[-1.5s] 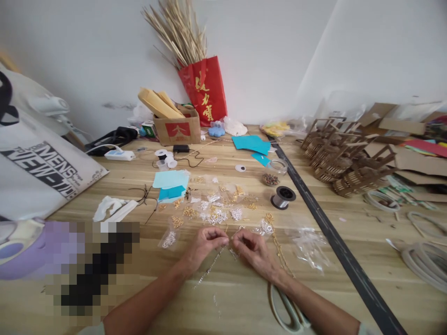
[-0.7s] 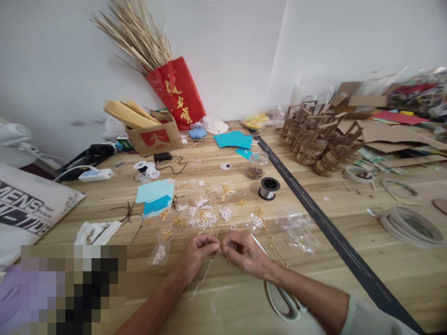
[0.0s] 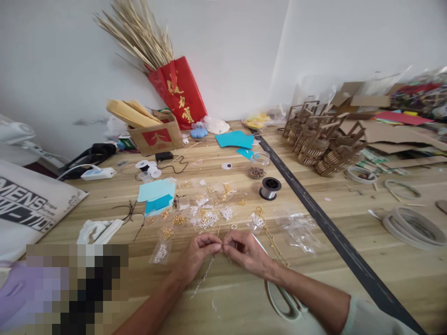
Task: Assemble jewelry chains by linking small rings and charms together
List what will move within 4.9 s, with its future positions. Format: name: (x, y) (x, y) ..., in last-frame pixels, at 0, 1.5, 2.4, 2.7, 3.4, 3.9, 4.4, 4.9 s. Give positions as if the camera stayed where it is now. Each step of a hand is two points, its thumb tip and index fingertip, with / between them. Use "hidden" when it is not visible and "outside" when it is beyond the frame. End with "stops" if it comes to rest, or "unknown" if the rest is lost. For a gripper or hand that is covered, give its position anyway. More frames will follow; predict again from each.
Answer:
right hand: (225, 249)/(225, 254) (226, 252)/(227, 255) (227, 253)/(228, 256) (227, 254)/(227, 257) (227, 254)/(227, 258) (222, 251)/(224, 255) (221, 253)/(225, 254) (219, 257)/(225, 252)

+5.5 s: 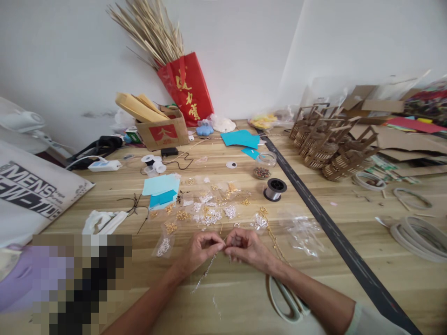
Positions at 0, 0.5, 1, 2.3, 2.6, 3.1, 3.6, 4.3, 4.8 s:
right hand: (223, 251)/(227, 249) (227, 240)/(230, 246) (224, 250)/(226, 251) (221, 250)/(227, 254) (222, 249)/(228, 253) (222, 248)/(228, 253) stops

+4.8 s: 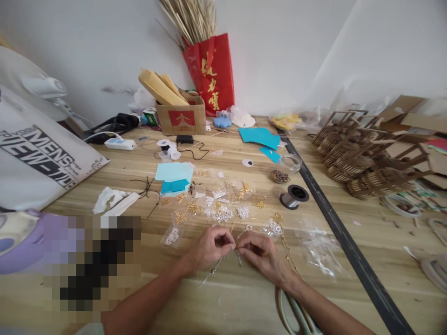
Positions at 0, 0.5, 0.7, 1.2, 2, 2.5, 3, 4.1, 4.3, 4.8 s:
thin gold and silver jewelry chain: (221, 259) (222, 260) (222, 259) (230, 245) (232, 246) (233, 244) (236, 242) (234, 248) stops
left hand: (233, 246)/(231, 251) (234, 247)/(233, 251) (233, 247)/(232, 251) (226, 228)/(226, 232) (224, 220)/(223, 227) (228, 219)/(228, 223) (235, 230)/(231, 230) (239, 242)/(236, 240) stops

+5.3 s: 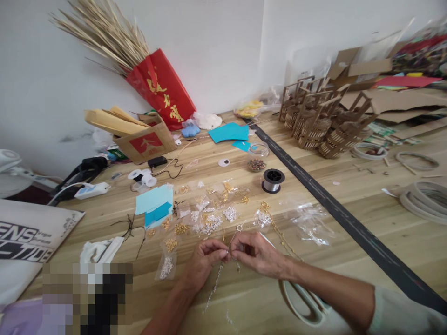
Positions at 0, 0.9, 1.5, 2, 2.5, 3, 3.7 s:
thin gold and silver jewelry chain: (224, 262) (224, 262) (222, 264) (221, 267) (219, 269) stops
left hand: (229, 254)/(228, 254) (229, 254)/(228, 255) (231, 255)/(230, 257) (228, 260)/(225, 265) (229, 257)/(229, 263) (232, 257)/(231, 264) (230, 256)/(226, 262)
right hand: (234, 255)/(234, 260) (233, 256)/(234, 261) (229, 261)/(234, 257) (231, 255)/(235, 259) (227, 264)/(232, 259) (228, 260)/(233, 263) (231, 258)/(234, 261)

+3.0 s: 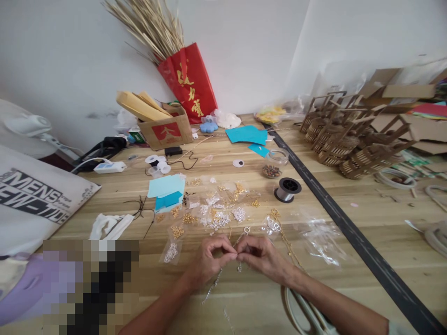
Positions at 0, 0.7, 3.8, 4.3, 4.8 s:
thin gold and silver jewelry chain: (222, 268) (222, 265) (234, 246) stops
left hand: (240, 255)/(238, 261) (237, 254)/(233, 259) (198, 223)/(200, 210) (210, 226)/(214, 225) (213, 227)/(216, 228)
right hand: (235, 257)/(239, 261) (238, 256)/(240, 259) (238, 253)/(240, 256) (238, 251)/(242, 256) (238, 246)/(242, 252)

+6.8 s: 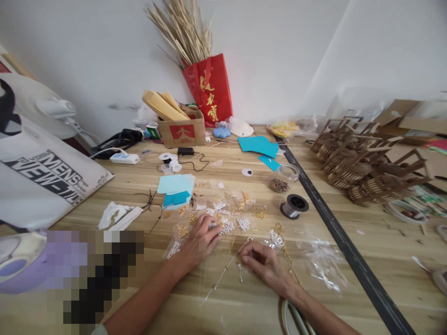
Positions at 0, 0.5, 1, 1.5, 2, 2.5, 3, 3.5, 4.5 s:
left hand: (219, 235)/(223, 230) (216, 233)/(222, 231) (217, 235)/(223, 232) (217, 238)/(221, 234) (215, 241)/(215, 239) (216, 239)/(214, 242) (217, 239)/(216, 243) (215, 234)/(216, 234) (199, 215)/(198, 222)

